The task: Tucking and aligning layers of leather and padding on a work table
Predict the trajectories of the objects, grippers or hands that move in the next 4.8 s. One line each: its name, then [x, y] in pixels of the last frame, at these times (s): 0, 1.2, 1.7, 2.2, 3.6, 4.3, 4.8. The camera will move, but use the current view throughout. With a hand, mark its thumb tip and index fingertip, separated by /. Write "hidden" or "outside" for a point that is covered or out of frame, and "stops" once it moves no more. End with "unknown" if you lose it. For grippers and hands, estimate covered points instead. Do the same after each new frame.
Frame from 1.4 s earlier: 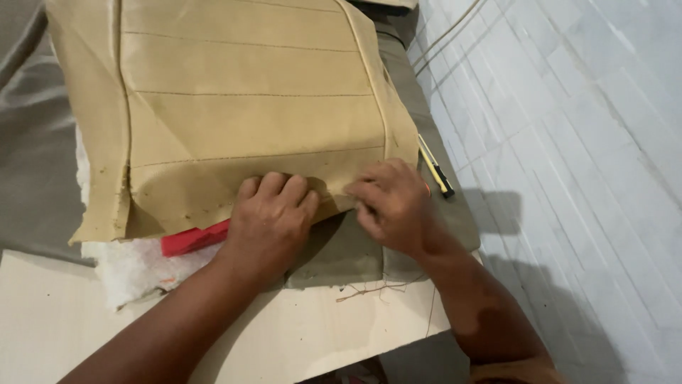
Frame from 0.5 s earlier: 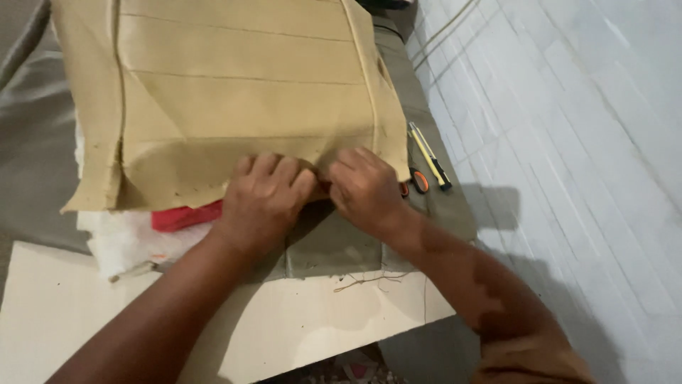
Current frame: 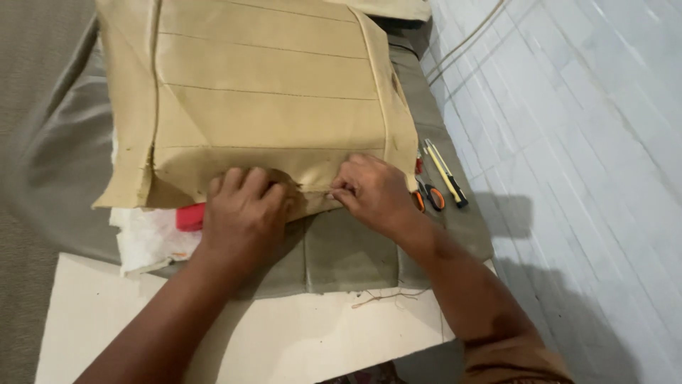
white padding sheet: [151, 239] [151, 239] [151, 239] [151, 239] [134, 226] [256, 210] [236, 209]
left hand: [294, 198]/[284, 195] [285, 199]/[280, 202] [276, 191]/[278, 195] [291, 201]/[276, 203] [263, 219]/[254, 196] [238, 202]/[234, 193] [240, 240]/[216, 203]
right hand: [331, 191]/[341, 188] [299, 206]/[314, 192] [300, 203]/[311, 199] [298, 211]/[310, 188] [304, 185]/[311, 182] [263, 230]/[270, 199] [241, 191]/[247, 184]

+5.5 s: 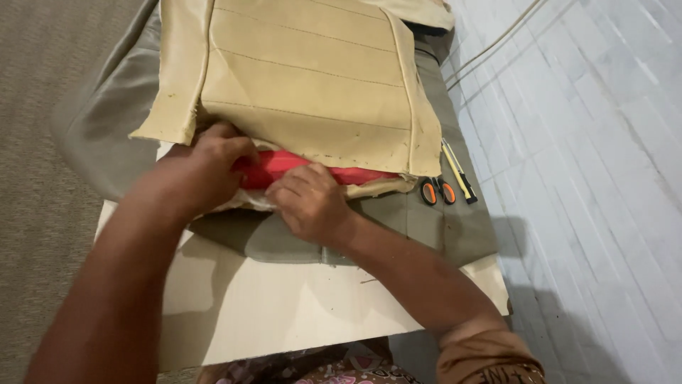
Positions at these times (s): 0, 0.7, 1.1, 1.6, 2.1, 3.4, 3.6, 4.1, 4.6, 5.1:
tan leather seat cover: [300, 73] [307, 74] [306, 73] [306, 72] [307, 74] [311, 72] [304, 70] [304, 70] [304, 71] [287, 57]
white padding sheet: [254, 199] [267, 175] [265, 177] [282, 172] [289, 205] [247, 202] [243, 199] [243, 196] [243, 207] [247, 194]
left hand: [242, 170]/[248, 159] [259, 163]/[256, 163] [267, 170]/[262, 154] [259, 171]/[256, 167] [281, 154]/[272, 151] [323, 224]/[328, 213] [312, 223]/[320, 213] [314, 220]/[314, 203] [283, 227]/[280, 229] [288, 231]/[285, 213]
right hand: [268, 199]/[275, 201] [279, 172]/[282, 165] [270, 171]/[283, 169] [299, 147]/[311, 150] [303, 157]/[312, 149] [384, 166]/[406, 160] [390, 189]/[412, 178] [373, 203]/[387, 175] [302, 199]/[288, 184] [280, 197]/[257, 162]

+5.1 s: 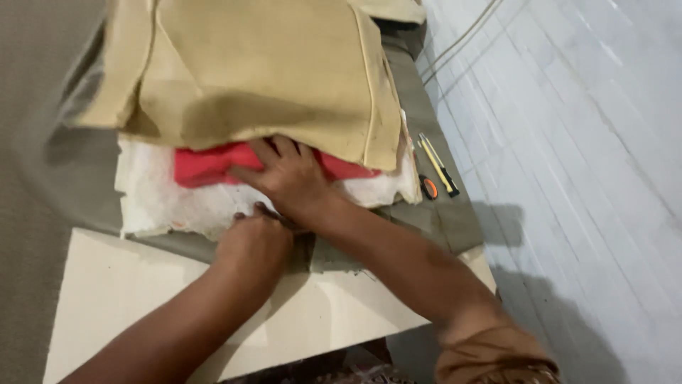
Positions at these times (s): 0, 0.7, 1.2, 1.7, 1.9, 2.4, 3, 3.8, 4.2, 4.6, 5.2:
tan leather seat cover: [256, 62] [267, 78] [267, 85] [267, 85] [267, 85] [267, 85] [267, 85] [260, 78] [260, 78] [259, 79] [264, 86]
white padding sheet: [224, 203] [222, 212] [228, 215] [238, 213] stops
sewing needle with thread: hidden hidden hidden hidden hidden hidden [345, 197] [400, 175] [402, 173] [398, 172] [396, 174]
left hand: [272, 237]/[267, 219] [300, 224]/[298, 218] [299, 230]/[296, 222] [298, 231]/[291, 220] [303, 227]/[297, 214] [318, 212]/[337, 211] [359, 229]/[357, 248] [384, 177]/[384, 187] [381, 180]/[383, 189] [380, 179]/[384, 188] [368, 184]/[371, 197]
right hand: [260, 204]/[231, 170] [342, 161]/[340, 164] [382, 245]/[395, 240] [441, 221]/[444, 217] [441, 211]/[436, 196] [321, 265]/[327, 267] [353, 206]/[332, 206] [421, 181]/[414, 174] [429, 177]/[420, 175] [420, 175]/[411, 176] [397, 182]/[388, 185]

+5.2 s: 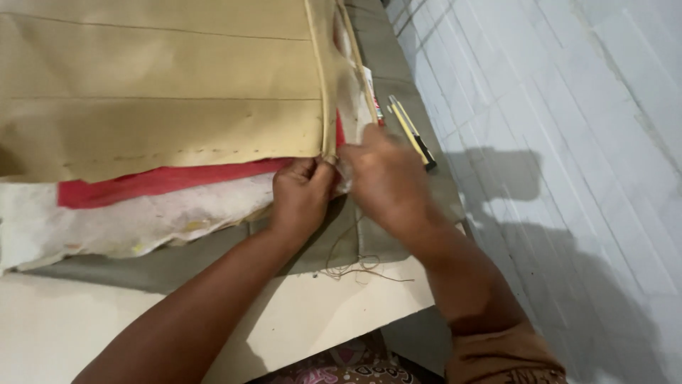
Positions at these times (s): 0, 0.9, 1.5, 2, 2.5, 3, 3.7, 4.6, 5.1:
tan leather seat cover: [165, 51] [166, 55] [161, 56] [152, 58] [148, 56] [148, 55] [157, 53] [153, 55] [151, 54]
sewing needle with thread: [352, 149] [348, 152] [340, 153] [336, 152] [319, 157] hidden hidden [348, 170] hidden
left hand: [326, 162]/[331, 177] [334, 161]/[337, 166] [332, 154]/[340, 168] [329, 156]/[331, 170] [336, 158]/[336, 179] [338, 167]/[336, 174] [334, 171]/[334, 178] [337, 160]/[328, 163] [333, 184]/[330, 183]
right hand: [352, 160]/[344, 165] [366, 150]/[357, 146] [361, 155]/[353, 151] [358, 162]/[354, 149] [328, 157]/[328, 149] [313, 158]/[314, 151] [301, 206]/[308, 206] [349, 183]/[356, 182] [314, 301]/[319, 294]

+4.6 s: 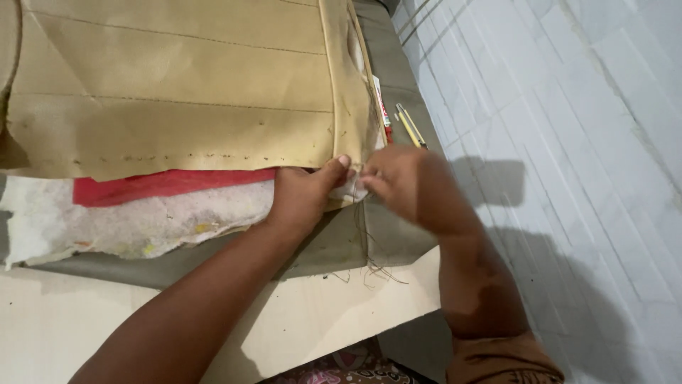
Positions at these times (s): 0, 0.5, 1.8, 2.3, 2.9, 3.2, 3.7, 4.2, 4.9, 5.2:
sewing needle with thread: [357, 173] hidden [360, 165] [349, 167] [343, 165] [329, 157] hidden hidden hidden hidden
left hand: [346, 163]/[335, 166] [341, 186]/[338, 185] [340, 171]/[339, 179] [341, 170]/[341, 177] [325, 165]/[332, 172] [324, 166]/[333, 174] [325, 161]/[336, 178] [312, 152]/[325, 171] [328, 179]/[322, 189] [352, 219]/[363, 213]
right hand: [358, 185]/[365, 184] [323, 299]/[327, 293] [380, 174]/[371, 167] [362, 172]/[356, 167] [359, 166]/[354, 153] [327, 163]/[333, 150] [309, 332]/[304, 338] [314, 182]/[343, 167] [320, 288]/[325, 280] [365, 223]/[342, 231]

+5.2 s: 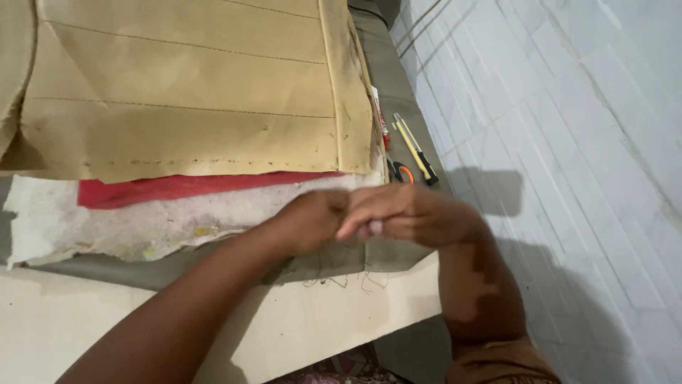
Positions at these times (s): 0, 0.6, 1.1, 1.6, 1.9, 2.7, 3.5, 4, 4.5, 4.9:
tan leather seat cover: [181, 58] [183, 56] [180, 57] [181, 57] [180, 57] [175, 50] [170, 48] stops
sewing needle with thread: hidden [344, 166] [331, 170] [330, 171] [331, 170] [266, 305] hidden hidden [332, 167] [318, 170]
left hand: [352, 224]/[362, 219] [322, 173]/[322, 184] [323, 176]/[324, 188] [306, 166]/[313, 180] [306, 167]/[314, 181] [316, 160]/[320, 166] [273, 157]/[300, 176] [281, 168]/[292, 183] [286, 172]/[292, 183] [287, 176]/[290, 185]
right hand: [365, 227]/[342, 235] [368, 161]/[358, 165] [346, 169]/[336, 168] [340, 166]/[337, 163] [343, 175]/[336, 159] [256, 277]/[259, 264] [310, 183]/[321, 187] [313, 274]/[324, 259] [365, 171]/[348, 172] [340, 170]/[326, 171]

